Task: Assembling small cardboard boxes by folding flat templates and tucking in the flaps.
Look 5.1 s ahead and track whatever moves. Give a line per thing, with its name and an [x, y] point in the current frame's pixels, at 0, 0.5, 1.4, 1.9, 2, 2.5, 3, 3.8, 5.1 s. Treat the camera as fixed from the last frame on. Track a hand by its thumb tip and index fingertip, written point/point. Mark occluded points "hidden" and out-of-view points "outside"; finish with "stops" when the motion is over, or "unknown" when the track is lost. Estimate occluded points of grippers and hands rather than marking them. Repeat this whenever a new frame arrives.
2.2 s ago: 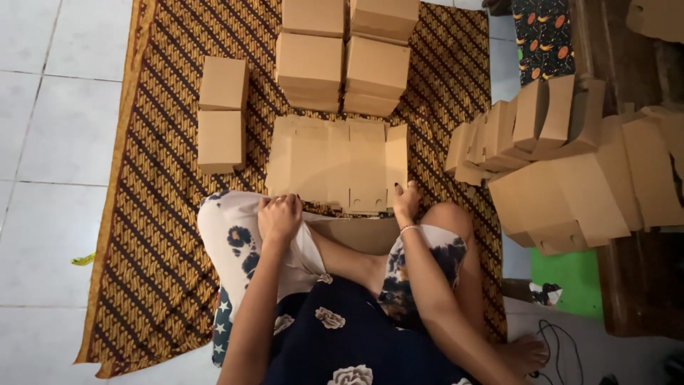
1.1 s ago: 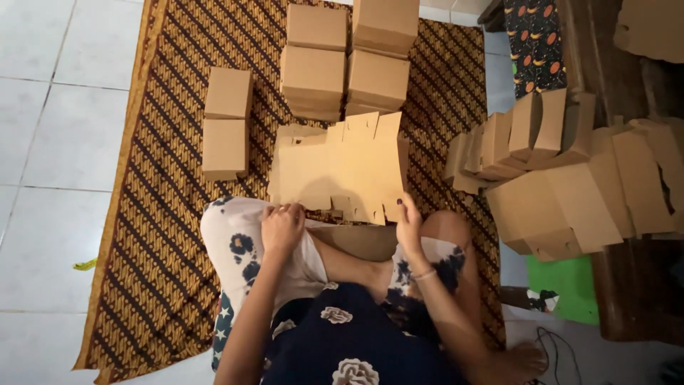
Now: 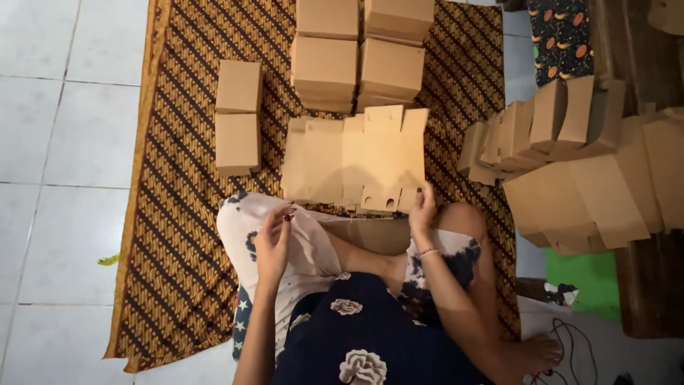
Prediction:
brown cardboard box template: [355, 161] [362, 166] [329, 208] [354, 207] [354, 212] [357, 206] [359, 207] [356, 189] [355, 186]
left hand: [287, 216]/[290, 207] [294, 217]/[297, 204] [303, 205]/[289, 178] [317, 233]/[330, 205] [320, 231]/[336, 204] [319, 200]/[302, 176] [357, 216]/[345, 201] [368, 213]/[372, 193] [370, 208]/[370, 191]
right hand: [421, 190]/[427, 178] [431, 206]/[439, 194] [366, 257]/[347, 227] [415, 184]/[418, 157] [411, 183]/[411, 160] [416, 182]/[411, 187] [413, 187]/[408, 190] [399, 192]/[405, 197] [389, 197]/[390, 197]

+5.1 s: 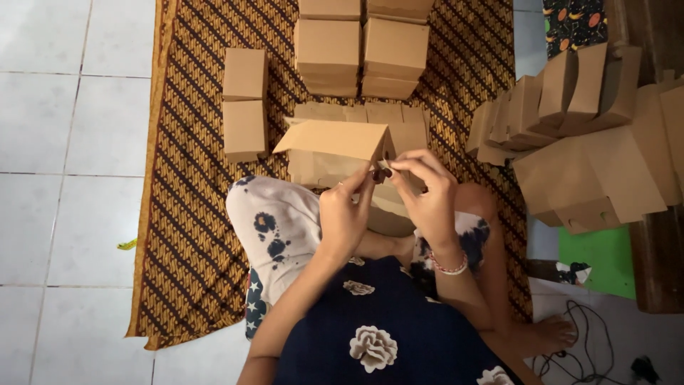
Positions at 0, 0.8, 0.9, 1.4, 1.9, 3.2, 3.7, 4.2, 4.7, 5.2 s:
brown cardboard box template: [355, 158] [354, 157] [355, 157] [352, 153] [382, 151] [374, 150] [370, 150] [363, 165] [354, 171] [339, 177]
left hand: [370, 180]/[370, 163] [382, 183]/[378, 155] [384, 183]/[378, 154] [393, 189]/[387, 154] [328, 164]/[375, 158] [396, 218]/[388, 216] [401, 219]/[390, 213] [405, 204]/[392, 200] [406, 186]/[409, 181] [401, 174]/[406, 168]
right hand: [389, 168]/[389, 167] [389, 166]/[391, 164] [388, 165]/[389, 164] [403, 158]/[399, 158] [463, 150]/[462, 147] [387, 210]/[393, 207] [394, 205]/[388, 202] [394, 178]/[399, 178] [419, 153]/[425, 158] [418, 157]/[423, 163]

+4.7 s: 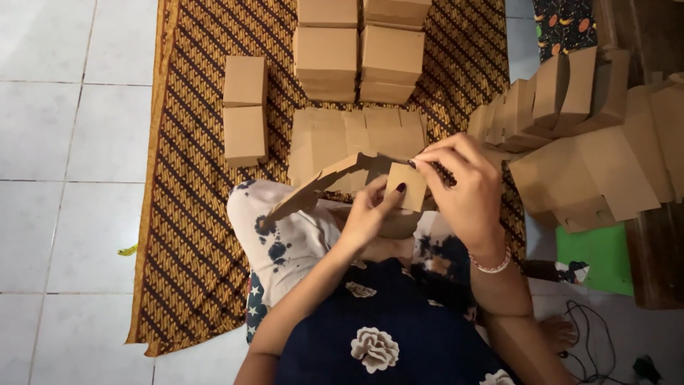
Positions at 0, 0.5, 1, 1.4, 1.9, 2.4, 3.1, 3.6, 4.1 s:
brown cardboard box template: [353, 174] [338, 180] [338, 174] [336, 173] [340, 166] [343, 161] [338, 164] stops
left hand: [404, 188]/[407, 183] [399, 176]/[403, 170] [395, 172]/[398, 166] [397, 168]/[403, 167] [392, 172]/[396, 168] [387, 175]/[392, 171] [395, 174]/[396, 173] [391, 173]/[394, 171] [394, 177]/[388, 169]
right hand: [416, 156]/[422, 160] [415, 159]/[420, 165] [412, 162]/[416, 167] [407, 165]/[414, 170] [402, 168]/[408, 172] [398, 168]/[406, 170] [404, 160]/[409, 163] stops

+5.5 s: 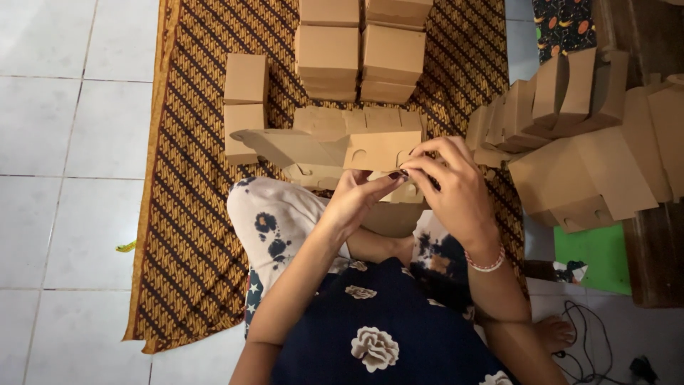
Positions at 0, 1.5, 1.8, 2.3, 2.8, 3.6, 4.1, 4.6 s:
brown cardboard box template: [342, 157] [350, 168] [350, 170] [360, 179] [364, 177] [372, 158] [368, 161] [367, 165]
left hand: [396, 179]/[393, 160] [398, 187]/[394, 170] [406, 191]/[397, 176] [317, 135]/[346, 170] [339, 156]/[344, 160] [375, 164]/[370, 154] [373, 167]/[366, 162] [377, 164]/[370, 167]
right hand: [409, 164]/[408, 164] [389, 171]/[386, 170] [391, 163]/[391, 162] [404, 163]/[399, 165] [409, 153]/[404, 156] [402, 144]/[401, 144] [397, 150]/[396, 150] [392, 152]/[391, 152]

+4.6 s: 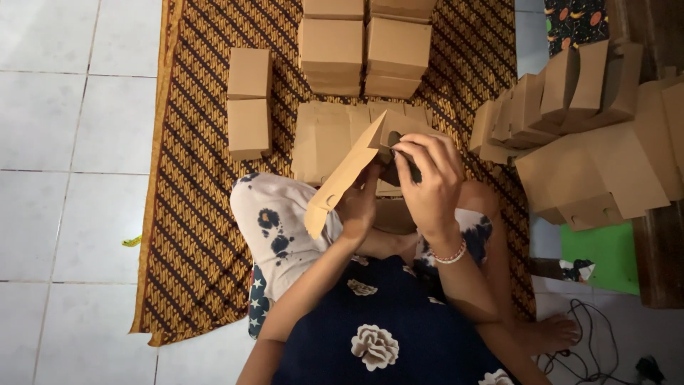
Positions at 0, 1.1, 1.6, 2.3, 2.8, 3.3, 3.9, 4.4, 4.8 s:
brown cardboard box template: [371, 160] [368, 162] [366, 164] [368, 163] [363, 160] [355, 157] [354, 162] [365, 176] [377, 187]
left hand: [380, 160]/[374, 163] [381, 167]/[366, 161] [379, 179]/[381, 162] [386, 166]/[386, 165] [349, 173]/[365, 157] [372, 167]/[372, 177] [388, 188]/[383, 186] [407, 185]/[402, 180] [364, 151]/[384, 166]
right hand: [396, 148]/[394, 147] [396, 154]/[394, 152] [398, 154]/[395, 152] [394, 154]/[393, 155] [388, 159]/[385, 158] [391, 162]/[386, 157] [362, 182]/[359, 179] [399, 158]/[396, 156] [402, 157]/[399, 158]

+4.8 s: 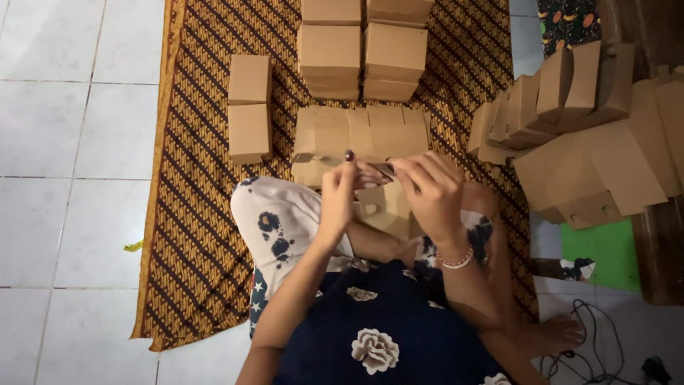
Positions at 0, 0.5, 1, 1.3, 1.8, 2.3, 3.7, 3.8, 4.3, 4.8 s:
brown cardboard box template: [374, 190] [373, 188] [372, 190] [370, 186] [363, 178] [363, 179] [359, 172] [359, 172] [358, 174] [373, 174]
left hand: [361, 155]/[381, 170] [357, 157]/[359, 172] [356, 172]/[355, 176] [363, 172]/[361, 168] [381, 185]/[381, 171] [384, 183]/[381, 171] [384, 178]/[382, 162] [384, 180]/[383, 161] [398, 188]/[390, 161] [385, 185]/[389, 166]
right hand: [399, 161]/[395, 162] [391, 163]/[387, 165] [395, 163]/[391, 164] [401, 162]/[399, 162] [397, 165]/[398, 164] [397, 163]/[398, 163] [394, 163]/[393, 162] [395, 163]/[393, 159] [400, 166]/[397, 158] [435, 153]/[435, 151]

